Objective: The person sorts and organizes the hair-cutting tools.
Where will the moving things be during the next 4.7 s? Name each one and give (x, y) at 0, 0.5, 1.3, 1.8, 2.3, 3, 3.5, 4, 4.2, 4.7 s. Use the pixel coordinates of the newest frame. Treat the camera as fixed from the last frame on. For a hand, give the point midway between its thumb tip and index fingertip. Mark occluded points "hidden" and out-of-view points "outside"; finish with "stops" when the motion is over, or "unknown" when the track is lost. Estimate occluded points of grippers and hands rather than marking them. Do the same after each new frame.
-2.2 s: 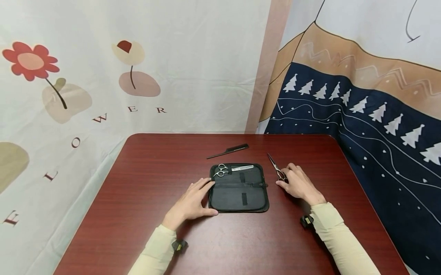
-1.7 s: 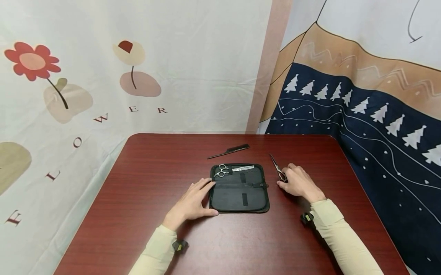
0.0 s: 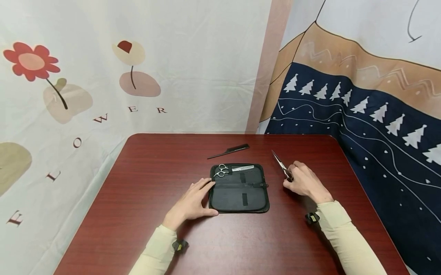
silver hair-cutting scissors: (283, 167) (281, 165) (274, 168) (268, 173) (267, 179) (265, 183) (264, 182) (258, 180) (255, 179) (251, 177)
right hand: (284, 180) (281, 177) (276, 178) (272, 182) (270, 187) (272, 190) (270, 187) (265, 182) (262, 181) (258, 179)

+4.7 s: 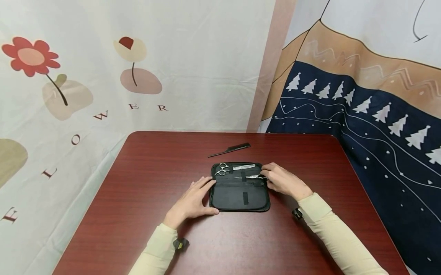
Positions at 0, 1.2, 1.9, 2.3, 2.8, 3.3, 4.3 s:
silver hair-cutting scissors: (252, 176) (245, 178) (240, 178) stops
right hand: (259, 178) (250, 178) (245, 179) stops

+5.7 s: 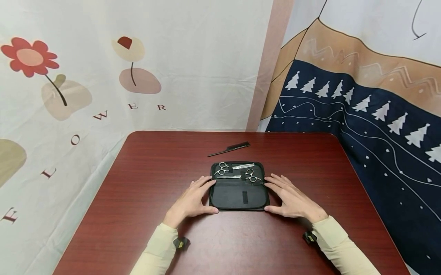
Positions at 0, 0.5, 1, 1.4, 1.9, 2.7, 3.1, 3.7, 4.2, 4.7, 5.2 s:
black tail comb: (230, 149) (230, 149) (230, 149) (230, 149) (230, 149) (230, 149) (230, 149) (229, 150) (227, 150) (224, 150) (219, 150)

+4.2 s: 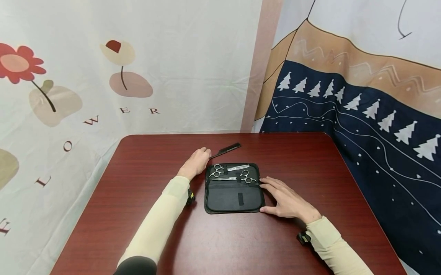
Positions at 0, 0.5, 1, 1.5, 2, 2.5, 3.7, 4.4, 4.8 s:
black tail comb: (221, 152) (219, 152) (214, 152) (218, 151) (224, 155) (231, 166) (229, 175) stops
left hand: (203, 158) (200, 158) (196, 159) (200, 159) (205, 166) (210, 177) (206, 185) stops

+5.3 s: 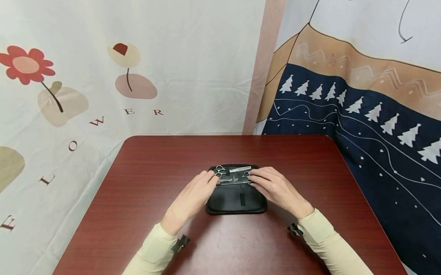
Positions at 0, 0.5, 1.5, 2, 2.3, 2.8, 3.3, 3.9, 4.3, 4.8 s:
black tail comb: (232, 178) (231, 178) (236, 183) (238, 183) (239, 183) (241, 183) (241, 183) (240, 185) stops
left hand: (205, 185) (210, 185) (218, 182) (217, 179) (216, 177) (215, 176) (216, 177) (214, 180) (212, 181) (210, 181)
right hand: (245, 183) (245, 182) (247, 187) (246, 190) stops

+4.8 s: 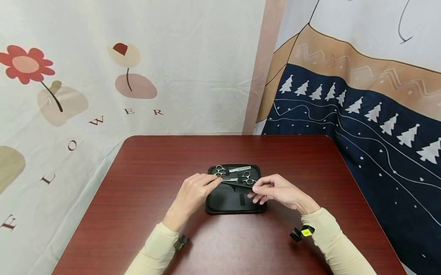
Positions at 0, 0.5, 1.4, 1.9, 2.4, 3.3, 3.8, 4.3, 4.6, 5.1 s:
black tail comb: (238, 186) (235, 185) (226, 186) (219, 190) (213, 194) (210, 199) (210, 199) (213, 202) (213, 203) (220, 200)
left hand: (210, 181) (209, 182) (197, 186) (191, 191) (189, 195) (187, 203) (188, 203) (191, 206) (191, 209) (199, 202)
right hand: (246, 193) (245, 186) (255, 186) (257, 198) (258, 201) stops

